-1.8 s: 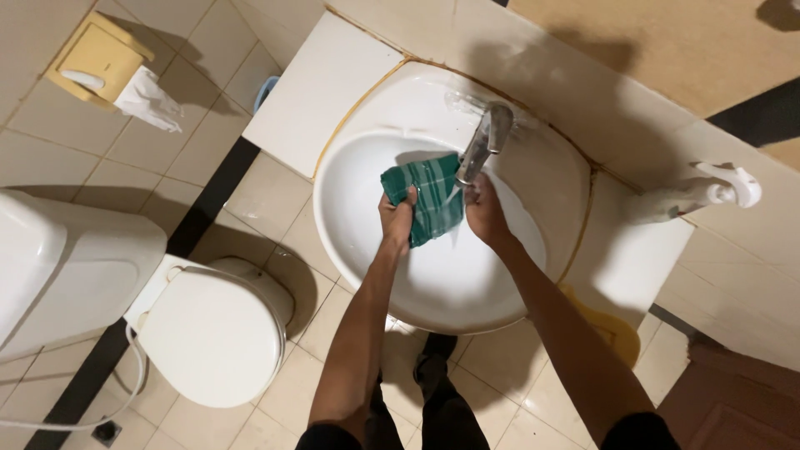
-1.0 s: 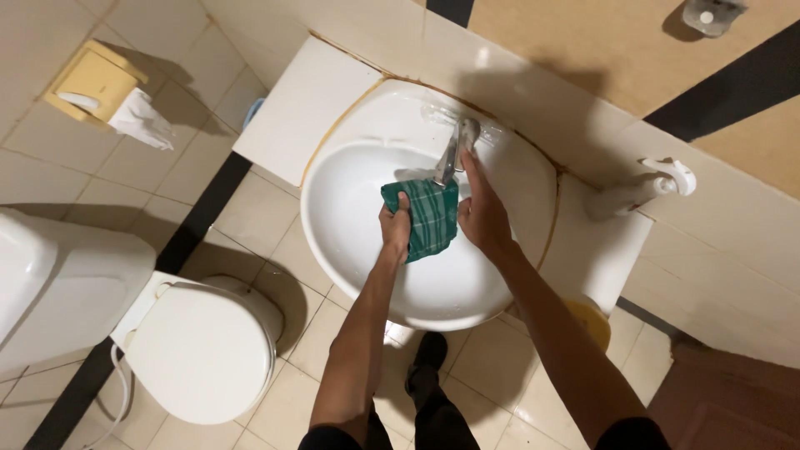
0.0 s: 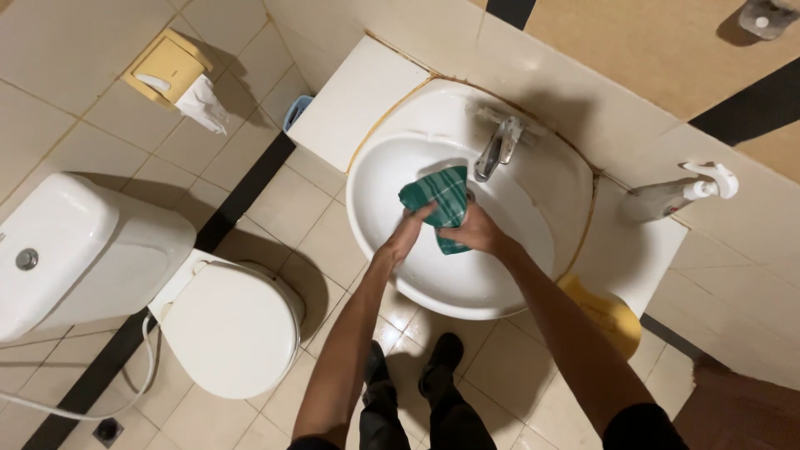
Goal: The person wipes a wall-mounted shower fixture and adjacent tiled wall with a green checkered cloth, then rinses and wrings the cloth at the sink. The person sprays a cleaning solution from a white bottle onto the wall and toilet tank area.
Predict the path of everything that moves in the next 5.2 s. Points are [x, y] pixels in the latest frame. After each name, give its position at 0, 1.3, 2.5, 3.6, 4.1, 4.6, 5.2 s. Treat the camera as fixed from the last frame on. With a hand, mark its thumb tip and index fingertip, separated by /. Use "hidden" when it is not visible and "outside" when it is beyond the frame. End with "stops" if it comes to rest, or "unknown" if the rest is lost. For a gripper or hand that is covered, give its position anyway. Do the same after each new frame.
green checkered cloth: [441, 202] [455, 225] [454, 221] [454, 213] [469, 214] [461, 213] [449, 218]
left hand: [433, 203]/[425, 197] [438, 243]/[451, 221] [433, 235]/[439, 226] [440, 237]/[444, 217] [433, 215]/[457, 190] [441, 232]/[443, 226] [418, 225]/[429, 206]
right hand: [439, 234]/[439, 204] [469, 228]/[470, 215] [463, 232]/[463, 208] [467, 224]/[471, 204] [473, 248]/[479, 237] [478, 214]/[479, 200] [456, 246]/[454, 176]

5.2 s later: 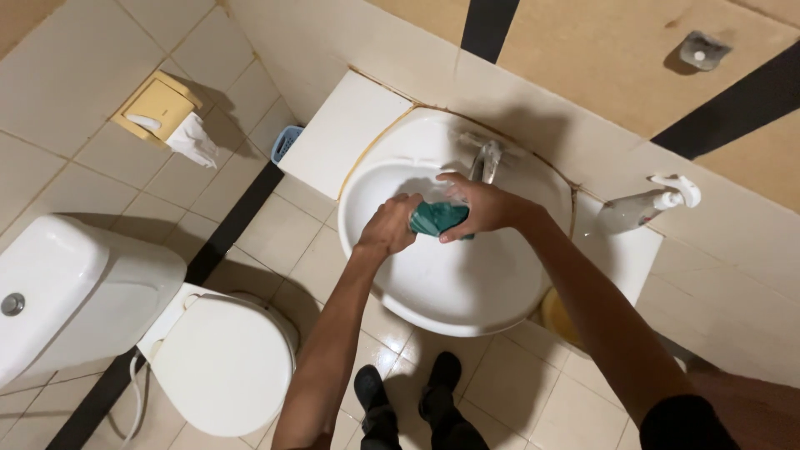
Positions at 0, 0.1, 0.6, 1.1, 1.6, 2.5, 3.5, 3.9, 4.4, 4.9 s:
green checkered cloth: [438, 219] [439, 217] [448, 210] [462, 209] [466, 210] [457, 203] [443, 178] [431, 170] [288, 202] [321, 198]
left hand: [409, 228]/[417, 210] [412, 231]/[425, 201] [429, 222]/[433, 208] [425, 203]/[441, 186] [439, 197]/[455, 187] [446, 220]/[444, 206] [431, 190]/[399, 165] [419, 168]/[407, 134] [259, 202]/[256, 178] [277, 188]/[285, 162]
right hand: [447, 243]/[439, 178] [443, 251]/[429, 190] [455, 220]/[452, 196] [462, 239]/[459, 195] [470, 251]/[476, 233] [472, 202]/[472, 193] [458, 222]/[467, 184] [432, 210]/[435, 163] [298, 190]/[325, 169] [343, 162]/[354, 149]

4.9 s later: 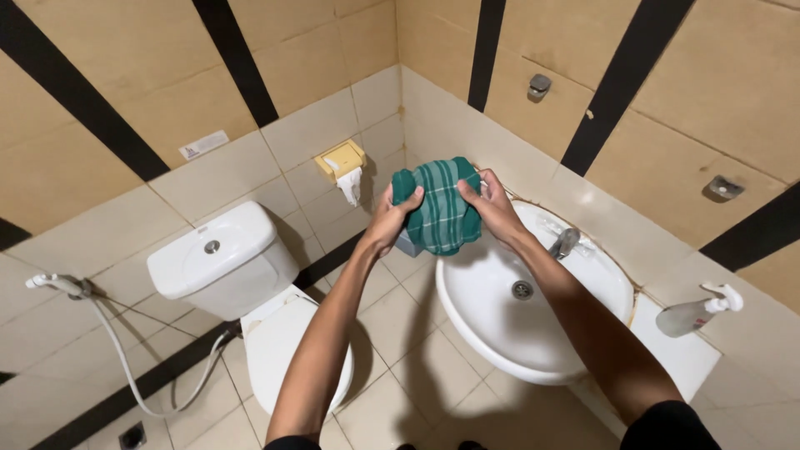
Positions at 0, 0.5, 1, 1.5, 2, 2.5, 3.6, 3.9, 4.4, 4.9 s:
green checkered cloth: [439, 205] [508, 208] [512, 217] [500, 229] [515, 243] [526, 261] [521, 272] [517, 272] [521, 267] [520, 266]
left hand: [421, 188]/[422, 181] [478, 188]/[473, 187] [481, 199]/[471, 191] [475, 213]/[473, 208] [486, 235]/[480, 238] [506, 279]/[488, 264] [504, 294]/[510, 273] [503, 297]/[508, 273] [506, 284]/[510, 269] [507, 285]/[510, 268]
right hand: [462, 183]/[464, 183] [518, 172]/[525, 162] [519, 184]/[526, 171] [517, 223]/[526, 206] [531, 239]/[536, 232] [537, 264]/[535, 242] [522, 308]/[535, 266] [520, 306]/[529, 265] [525, 304]/[531, 262] [527, 302]/[530, 259]

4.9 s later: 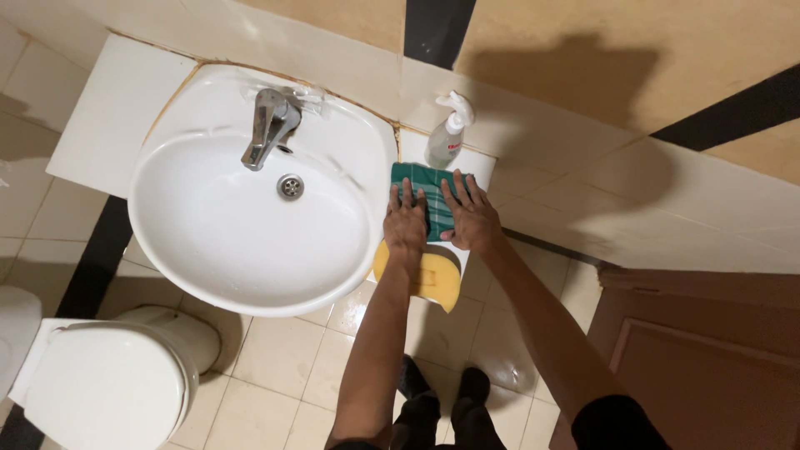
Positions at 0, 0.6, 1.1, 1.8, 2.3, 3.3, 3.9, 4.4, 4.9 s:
green checkered cloth: [430, 200] [423, 206] [423, 230] [412, 298] stops
white spray bottle: [448, 134] [448, 134] [448, 134] [468, 248] [470, 254] [462, 244] [470, 243] [467, 239] [464, 235]
left hand: [418, 217]/[420, 189] [411, 218]/[415, 192] [411, 239]/[415, 215] [450, 241]/[445, 204] [445, 236]/[442, 211] [438, 233]/[431, 210] [447, 235]/[440, 209] [444, 225]/[438, 199] [447, 223]/[432, 192]
right hand: [445, 240]/[444, 181] [436, 244]/[441, 184] [426, 272]/[443, 213] [451, 234]/[462, 214] [444, 240]/[453, 223] [433, 233]/[443, 219] [442, 233]/[451, 216] [441, 226]/[447, 206] [443, 223]/[447, 199]

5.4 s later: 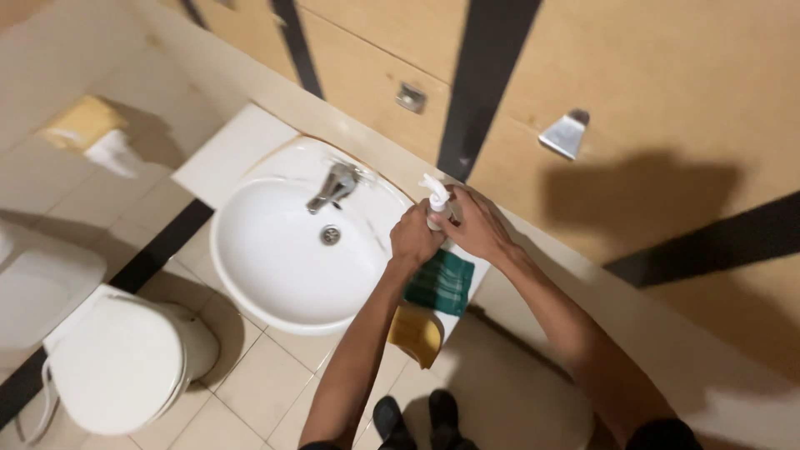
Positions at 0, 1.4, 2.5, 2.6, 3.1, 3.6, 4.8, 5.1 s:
white spray bottle: [436, 209] outside outside outside outside outside hidden hidden
left hand: [444, 228]/[433, 200] outside outside outside outside outside unknown
right hand: [436, 217]/[446, 189] outside outside outside outside unknown

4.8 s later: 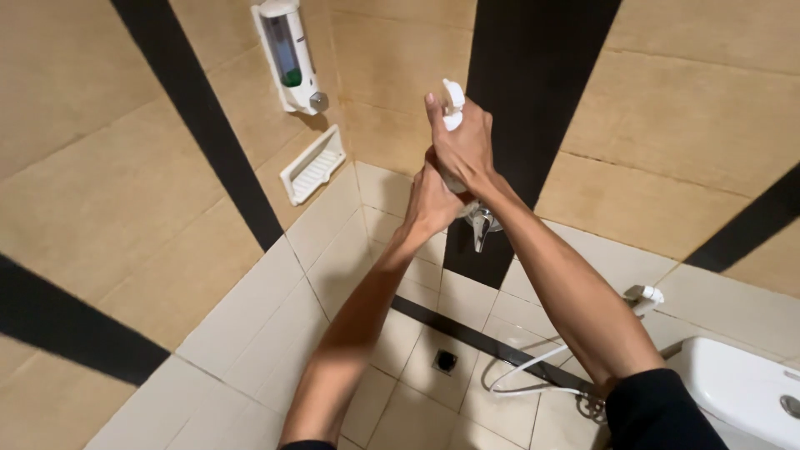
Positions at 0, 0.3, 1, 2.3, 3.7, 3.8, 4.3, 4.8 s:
white spray bottle: [454, 144] [494, 143] [662, 174] [757, 251] [522, 268] [538, 270] [661, 296] outside
left hand: [484, 185]/[452, 141] [515, 193]/[488, 138] [659, 237]/[652, 177] [767, 317]/[740, 241] [524, 330]/[523, 261] [536, 334]/[539, 261] [653, 358]/[653, 283] outside/[782, 304]
right hand: [428, 96]/[443, 120] [476, 95]/[487, 100] [655, 109]/[673, 128] [757, 195]/[788, 190] [514, 227]/[528, 229] [532, 226]/[546, 229] [661, 248]/[663, 262] outside

